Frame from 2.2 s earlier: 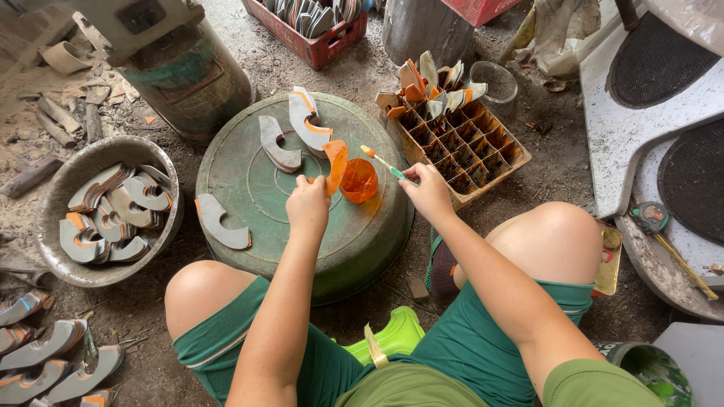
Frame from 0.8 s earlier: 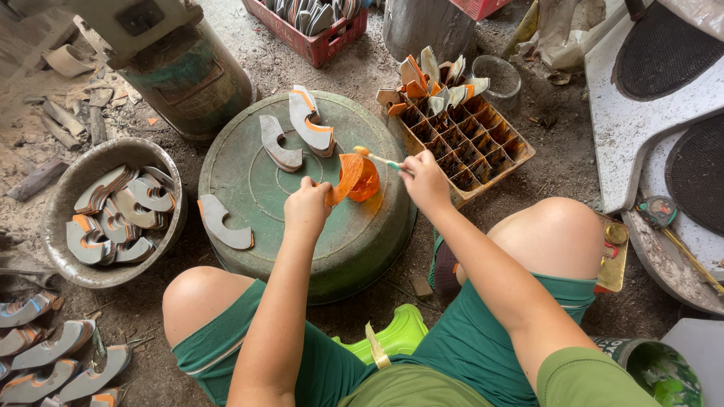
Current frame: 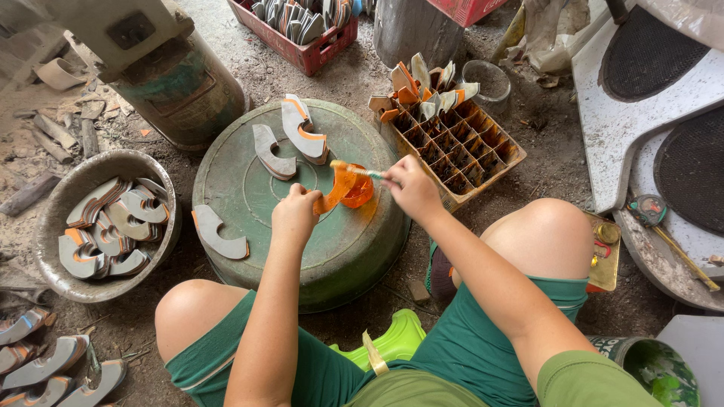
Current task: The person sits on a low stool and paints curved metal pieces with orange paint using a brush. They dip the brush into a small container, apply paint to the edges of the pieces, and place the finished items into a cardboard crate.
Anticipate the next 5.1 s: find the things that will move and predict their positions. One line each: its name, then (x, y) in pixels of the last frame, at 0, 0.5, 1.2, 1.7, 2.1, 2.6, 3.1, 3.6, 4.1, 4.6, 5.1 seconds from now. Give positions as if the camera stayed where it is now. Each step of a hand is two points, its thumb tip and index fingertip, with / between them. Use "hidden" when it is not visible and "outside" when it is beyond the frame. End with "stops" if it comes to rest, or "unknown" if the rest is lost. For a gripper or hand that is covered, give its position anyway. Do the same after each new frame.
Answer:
green and white toothbrush: (366, 172) (376, 160) (378, 158) (379, 154) (353, 182) (362, 170) (359, 185) (355, 188) (389, 194) stops
orange curved flat piece: (340, 187) (346, 183) (338, 175) (330, 172) (321, 172) (337, 180) (322, 172) (327, 179) (334, 161) (416, 115) (428, 127)
left hand: (315, 213)/(321, 194) (313, 213)/(320, 191) (312, 207)/(314, 187) (327, 207)/(319, 187) (314, 206)/(306, 186) (312, 205)/(314, 190) (327, 203)/(292, 166) (337, 194)/(320, 186) (343, 172)/(332, 162) (423, 114)/(419, 126) (435, 121)/(424, 134)
right hand: (386, 180)/(390, 178) (388, 176)/(392, 175) (389, 176)/(393, 175) (391, 170)/(397, 167) (374, 191)/(376, 186) (377, 182)/(381, 180) (375, 182)/(375, 183) (364, 191)/(372, 177) (398, 132)/(415, 117) (461, 102)/(464, 99) (448, 126)/(450, 132)

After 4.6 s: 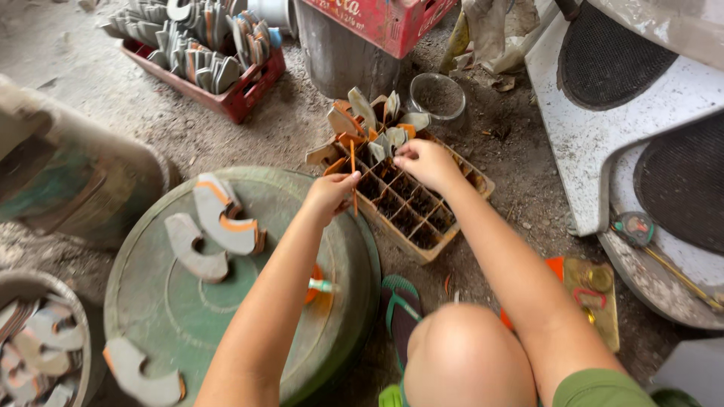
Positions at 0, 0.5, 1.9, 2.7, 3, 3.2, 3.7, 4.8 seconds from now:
orange curved flat piece: (353, 173) (377, 167) (384, 164) (384, 162) (383, 161) (383, 158) (384, 155) hidden
left hand: (359, 173)/(359, 181) (381, 162)/(374, 174) (369, 173)/(379, 160) (384, 172)/(381, 168) (383, 171)/(380, 163) (383, 171)/(384, 166) (376, 157)/(380, 151) (262, 297)/(261, 288)
right hand: (396, 161)/(400, 153) (393, 174)/(396, 178) (383, 174)/(392, 177) (384, 187)/(389, 177) (391, 187)/(396, 175) (396, 184)/(400, 174) (396, 181)/(399, 175) (244, 216)/(254, 205)

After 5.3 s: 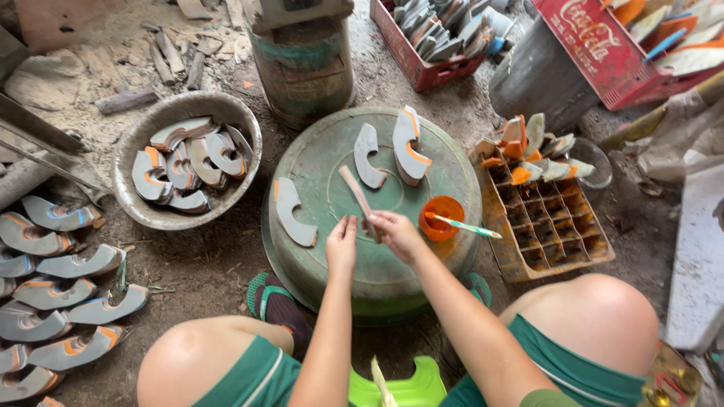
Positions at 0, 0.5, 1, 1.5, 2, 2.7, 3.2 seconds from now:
grey curved flat piece: (358, 197) (353, 217) (357, 238) (320, 226) (364, 221) (360, 222) (379, 227)
orange curved flat piece: (360, 199) (375, 231) (379, 258) (403, 307) stops
grey curved flat piece: hidden (356, 214) (363, 236) (375, 218) hidden hidden hidden
left hand: (354, 218)/(356, 215) (359, 239)/(350, 229) (361, 249)/(355, 246) (323, 235)/(319, 227) (352, 227)/(351, 216) (345, 225)/(351, 219) (360, 229)/(362, 223)
right hand: (375, 217)/(367, 216) (368, 247)/(361, 241) (367, 255)/(364, 254) (382, 244)/(386, 238) (375, 239)/(369, 230) (373, 247)/(367, 230) (394, 219)/(392, 207)

